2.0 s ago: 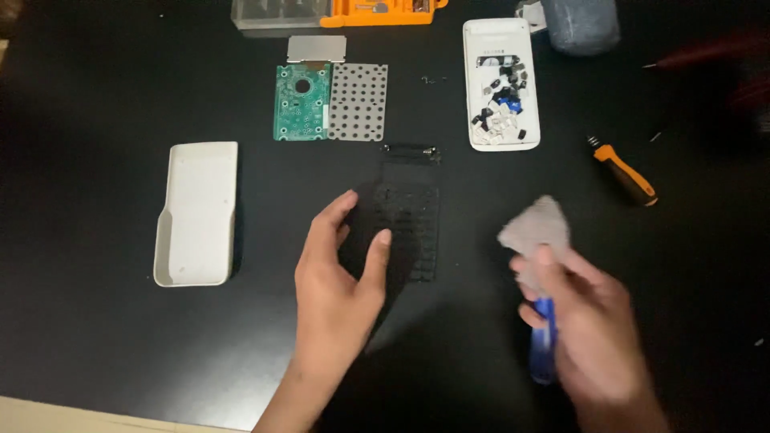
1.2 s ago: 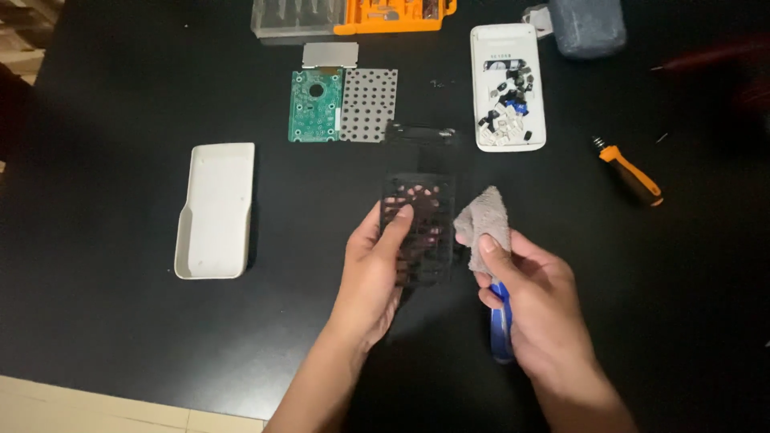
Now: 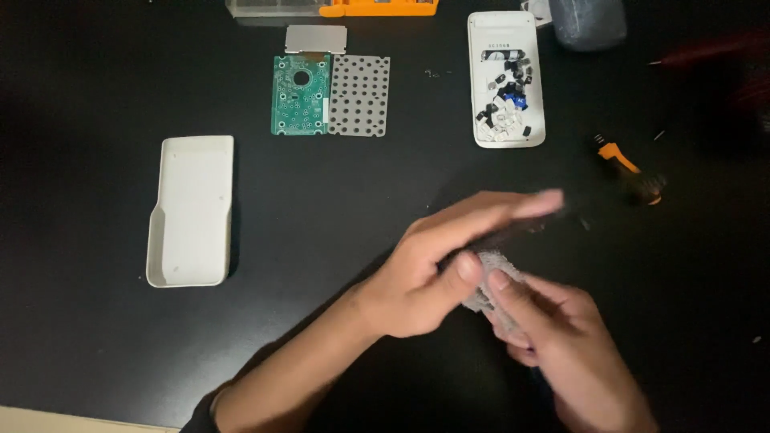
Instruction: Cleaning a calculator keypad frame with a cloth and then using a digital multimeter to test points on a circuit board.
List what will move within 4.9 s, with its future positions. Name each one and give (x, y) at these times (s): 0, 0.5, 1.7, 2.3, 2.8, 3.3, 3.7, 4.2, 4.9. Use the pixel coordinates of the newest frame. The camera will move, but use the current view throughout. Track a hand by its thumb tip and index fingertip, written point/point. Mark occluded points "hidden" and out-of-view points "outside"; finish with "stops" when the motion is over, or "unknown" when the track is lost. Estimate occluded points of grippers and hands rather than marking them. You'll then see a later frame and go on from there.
black calculator keypad frame: (547, 219) (563, 242) (549, 225) (448, 154) (541, 213) (434, 153) (542, 247) (494, 189) (537, 195)
grey cleaning cloth: (493, 286) (510, 302) (501, 272) (459, 281) (486, 303) (465, 278) (503, 298) (477, 277) (489, 263)
blue-handled screwdriver: (539, 378) hidden hidden (513, 375) (515, 378) (516, 382) (518, 383) (519, 386) hidden
left hand: (481, 259)/(543, 202) (492, 278)/(552, 213) (469, 268)/(545, 202) (387, 185)/(480, 121) (466, 253)/(538, 188) (377, 181)/(463, 162) (475, 279)/(552, 212) (421, 239)/(519, 218) (456, 244)/(534, 200)
right hand: (494, 277)/(490, 314) (498, 287)/(496, 276) (489, 272)/(495, 253) (461, 281)/(459, 320) (467, 284)/(467, 262) (468, 276)/(469, 312) (475, 280)/(492, 309) (481, 272)/(467, 290) (481, 273)/(491, 241)

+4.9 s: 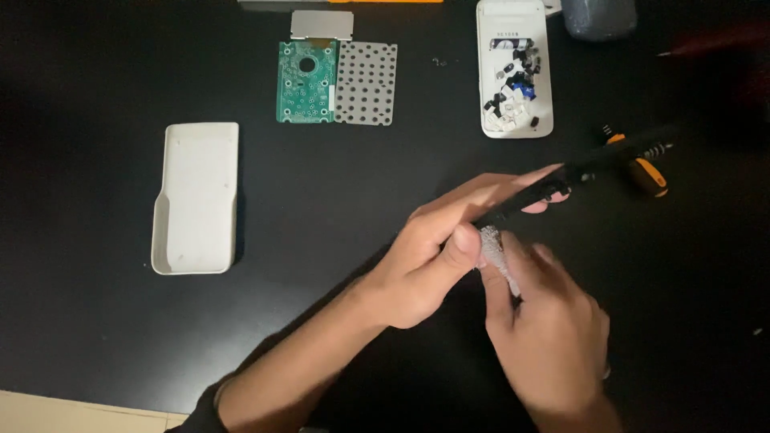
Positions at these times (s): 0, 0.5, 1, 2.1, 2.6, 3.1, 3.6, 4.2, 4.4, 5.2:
black calculator keypad frame: (565, 178) (564, 213) (590, 192) (479, 156) (483, 173) (482, 176) (514, 211) (429, 140) (375, 210) (304, 207)
grey cleaning cloth: (496, 255) (506, 271) (498, 277) (552, 226) (485, 254) (494, 232) (534, 212) (614, 191) (596, 215) (582, 233)
blue-handled screwdriver: hidden hidden hidden hidden (679, 317) hidden hidden (610, 309) (586, 321) (589, 324)
left hand: (472, 232)/(547, 189) (485, 257)/(561, 194) (488, 253)/(560, 191) (431, 149)/(484, 109) (435, 157)/(489, 123) (435, 165)/(487, 126) (478, 193)/(535, 161) (397, 147)/(418, 114) (352, 205)/(339, 157) (337, 249)/(335, 201)
right hand: (488, 265)/(498, 233) (482, 262)/(505, 307) (486, 262)/(487, 285) (575, 240)/(563, 207) (513, 272)/(495, 252) (510, 251)/(484, 224) (539, 239)/(543, 200) (634, 194)/(604, 187) (608, 221)/(597, 230) (601, 235)/(580, 234)

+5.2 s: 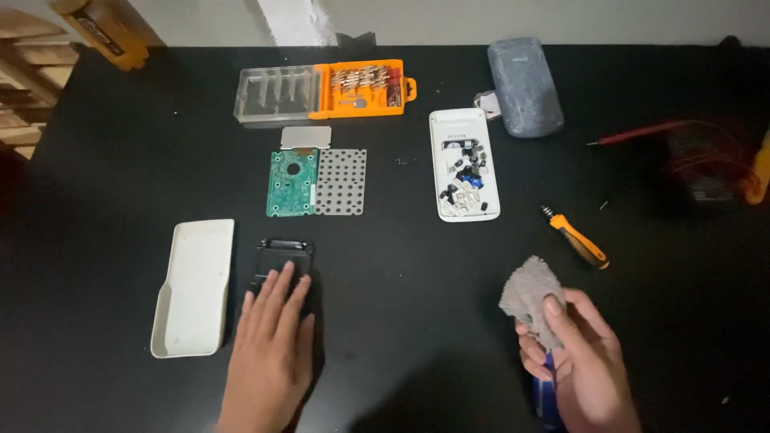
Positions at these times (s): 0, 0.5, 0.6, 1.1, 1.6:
grey cleaning cloth: (532, 298) (520, 330) (519, 327) (474, 307) (460, 311)
blue-handled screwdriver: (546, 387) (548, 408) (538, 396) hidden hidden
left hand: (310, 322)/(308, 279) (511, 371)/(518, 318) (513, 354)/(521, 312) (440, 299)/(460, 283) (438, 318)/(452, 278)
right hand: (546, 301)/(532, 299) (509, 358)/(503, 334) (507, 350)/(503, 340) (489, 333)/(478, 332) (479, 340)/(474, 334)

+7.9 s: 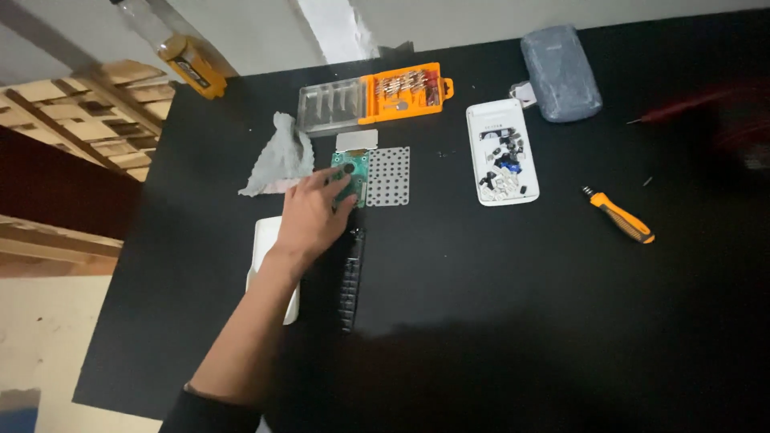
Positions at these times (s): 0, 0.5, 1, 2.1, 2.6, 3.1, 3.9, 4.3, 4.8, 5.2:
blue-handled screwdriver: hidden hidden hidden outside outside outside (768, 303) (721, 273) stops
white calculator back cover holding loose keys: (503, 152) (503, 152) (505, 158) (502, 158) (494, 193) (476, 254) stops
small cylindrical battery: (497, 133) (497, 133) (497, 133) (497, 133) (497, 133) (497, 133) (497, 133) (497, 133) (470, 232) (469, 233)
left hand: (352, 200)/(351, 181) (375, 182)/(377, 165) (484, 141)/(491, 128) (489, 143)/(493, 132) (487, 178)/(487, 173) (463, 241)/(466, 228) (455, 271)/(450, 252) (492, 321)/(475, 257) (492, 317)/(475, 255) (496, 317)/(484, 257)

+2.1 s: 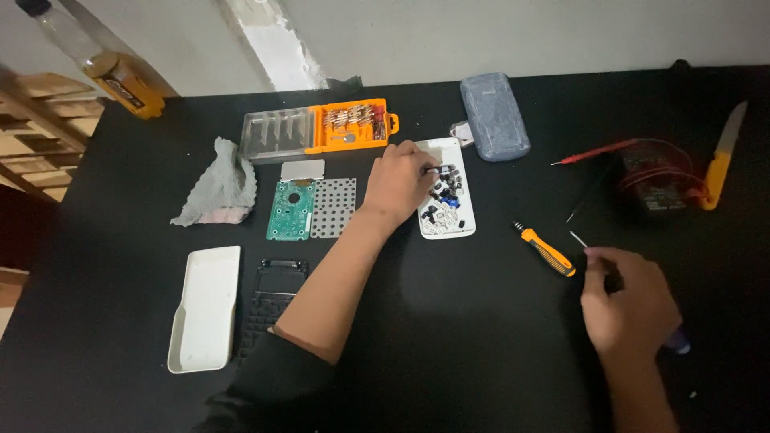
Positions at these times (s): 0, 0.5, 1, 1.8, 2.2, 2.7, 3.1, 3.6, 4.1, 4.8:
blue-handled screwdriver: (668, 331) (668, 336) (659, 335) (648, 335) (567, 307) stops
white calculator back cover holding loose keys: (444, 189) (435, 223) (418, 283) stops
small cylindrical battery: (442, 170) (442, 170) (442, 170) (442, 170) (442, 170) (413, 261) stops
left hand: (432, 174)/(435, 163) (429, 208)/(429, 204) (406, 270)/(409, 257) (394, 304)/(390, 284) (430, 354)/(414, 289) (430, 350)/(414, 287) (434, 349)/(423, 289) (424, 331)/(409, 281) (422, 326)/(408, 284) (389, 282)/(402, 271)
right hand: (593, 267)/(591, 252) (594, 270)/(589, 253) (592, 261)/(584, 248) (587, 257)/(581, 246) (428, 294)/(431, 252) (434, 303)/(438, 267) (435, 301)/(432, 279) (436, 300)/(431, 273) (427, 309)/(426, 274) (433, 280)/(431, 256)

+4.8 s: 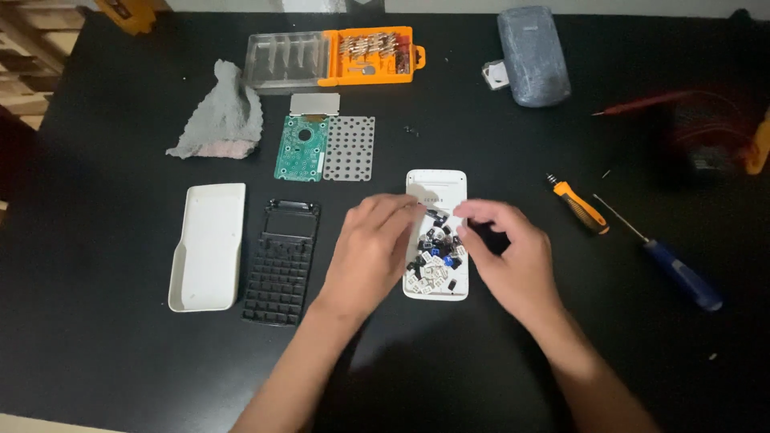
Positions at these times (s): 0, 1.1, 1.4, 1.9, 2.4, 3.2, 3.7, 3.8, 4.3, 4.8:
blue-handled screwdriver: (670, 265) (670, 265) (670, 265) (670, 265) (670, 265) (670, 260) (590, 150) (588, 146) (599, 185) (599, 185)
black digital multimeter with test leads: (710, 138) (710, 138) (707, 129) (744, 94) outside (458, 410) (459, 396) (456, 394) (499, 397) (580, 404)
orange and black bit screwdriver: (579, 204) (579, 204) (579, 204) (579, 204) (579, 204) (579, 204) (577, 176) (575, 169) stops
left hand: (412, 230)/(427, 218) (432, 217)/(431, 200) (432, 213)/(429, 196) (440, 214)/(429, 194) outside/(660, 311) (421, 431)/(446, 399) (429, 412)/(449, 378) (432, 409)/(448, 377) (466, 432)/(471, 377) outside/(473, 412)
right hand: (459, 230)/(460, 204) (611, 167)/(617, 146) (656, 146)/(734, 93) (683, 115)/(749, 65) (721, 394)/outside (619, 282)/(675, 230) (571, 188)/(576, 162) (561, 178)/(574, 151) outside/(499, 312) (623, 406)/(605, 346)

